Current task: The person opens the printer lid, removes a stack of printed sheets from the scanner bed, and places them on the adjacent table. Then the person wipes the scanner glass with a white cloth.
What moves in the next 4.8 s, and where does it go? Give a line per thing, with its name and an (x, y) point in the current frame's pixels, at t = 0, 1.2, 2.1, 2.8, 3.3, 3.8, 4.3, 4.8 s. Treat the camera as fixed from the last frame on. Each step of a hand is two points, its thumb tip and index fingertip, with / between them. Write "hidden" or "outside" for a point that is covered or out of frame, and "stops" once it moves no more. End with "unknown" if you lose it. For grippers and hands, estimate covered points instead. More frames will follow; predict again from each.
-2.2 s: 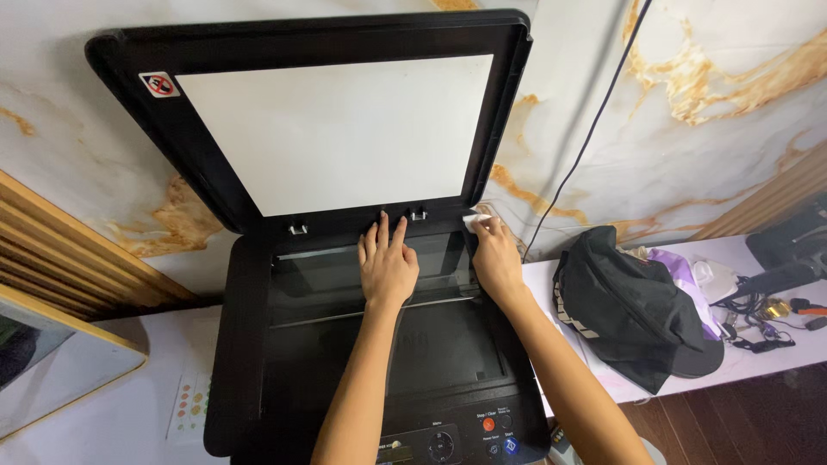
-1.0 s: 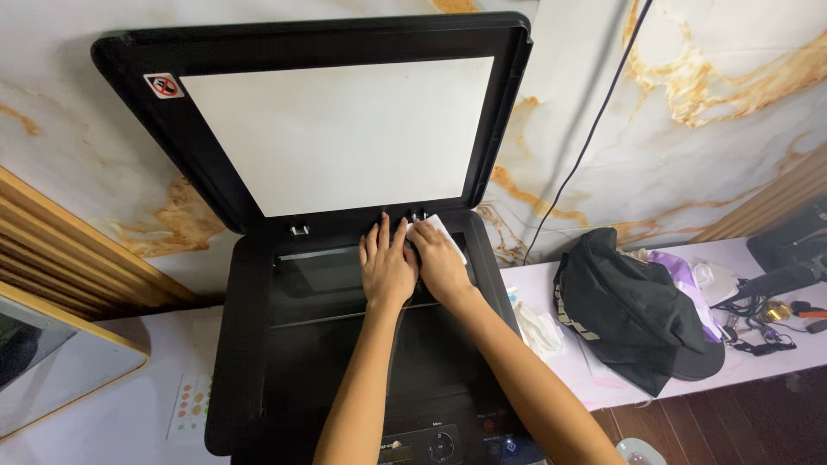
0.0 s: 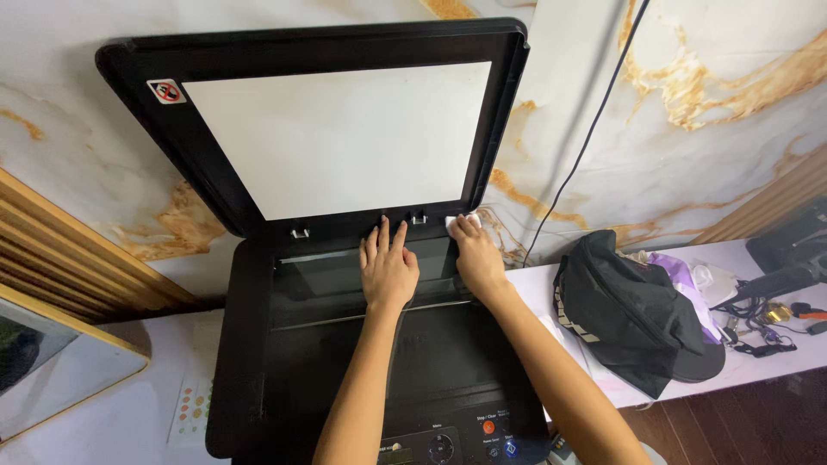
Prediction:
white cleaning cloth: (461, 222) (457, 221) (469, 217) (483, 246) (475, 225) (461, 219) (423, 229) (446, 229)
right hand: (470, 249)/(453, 222) (464, 244)/(449, 221) (474, 242)/(459, 221) (492, 281)/(475, 251) (483, 251)/(468, 228) (470, 248)/(452, 224) (421, 259)/(410, 239) (457, 259)/(435, 234)

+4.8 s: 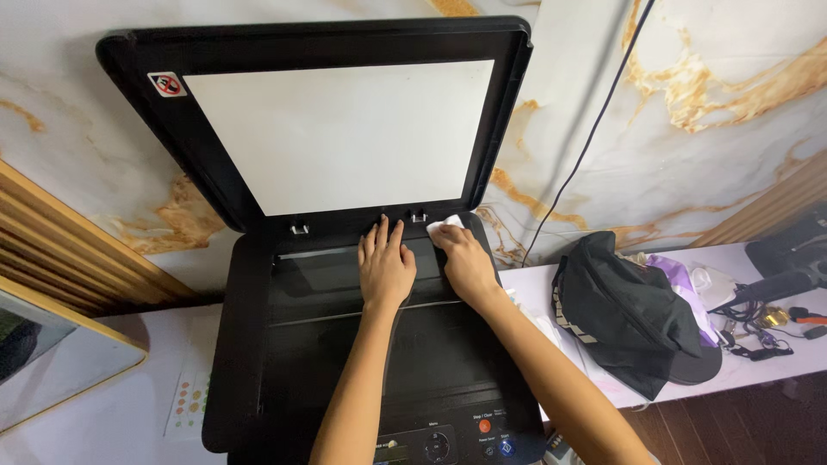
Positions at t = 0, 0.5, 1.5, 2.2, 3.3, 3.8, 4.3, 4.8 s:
white cleaning cloth: (445, 225) (446, 225) (426, 216) (448, 207) (467, 209) (446, 211) (452, 211) (469, 208)
left hand: (403, 247)/(397, 223) (402, 247)/(393, 222) (383, 240)/(379, 217) (383, 241)/(380, 217) (417, 237)/(414, 211) stops
right hand: (456, 255)/(434, 230) (450, 253)/(434, 228) (434, 247)/(414, 222) (456, 228)/(445, 203) (468, 231)/(461, 204) (441, 235)/(434, 211) (438, 229)/(440, 210) (459, 226)/(458, 209)

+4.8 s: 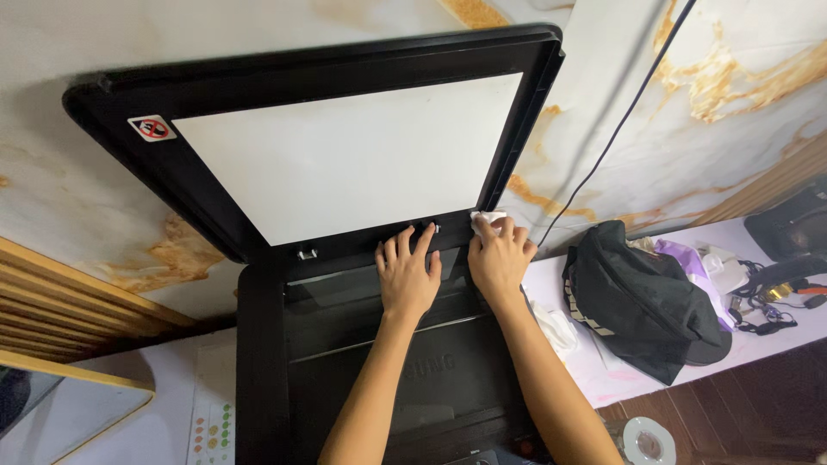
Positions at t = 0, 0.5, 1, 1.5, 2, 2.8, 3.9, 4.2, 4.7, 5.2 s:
white cleaning cloth: (487, 218) (466, 226) (475, 223) (461, 224) (430, 236) (389, 241) (391, 241) (381, 243) (421, 230) (389, 237)
left hand: (436, 254)/(430, 226) (437, 255)/(420, 224) (437, 253)/(419, 226) (436, 254)/(418, 227) (396, 257)/(388, 238) (372, 260)/(363, 239) stops
right hand: (478, 238)/(476, 220) (461, 247)/(456, 229) (478, 245)/(468, 226) (462, 249)/(451, 228) (434, 263)/(419, 239) (386, 263)/(384, 241) (400, 258)/(382, 240) (393, 262)/(372, 243) (423, 252)/(415, 230) (392, 259)/(383, 237)

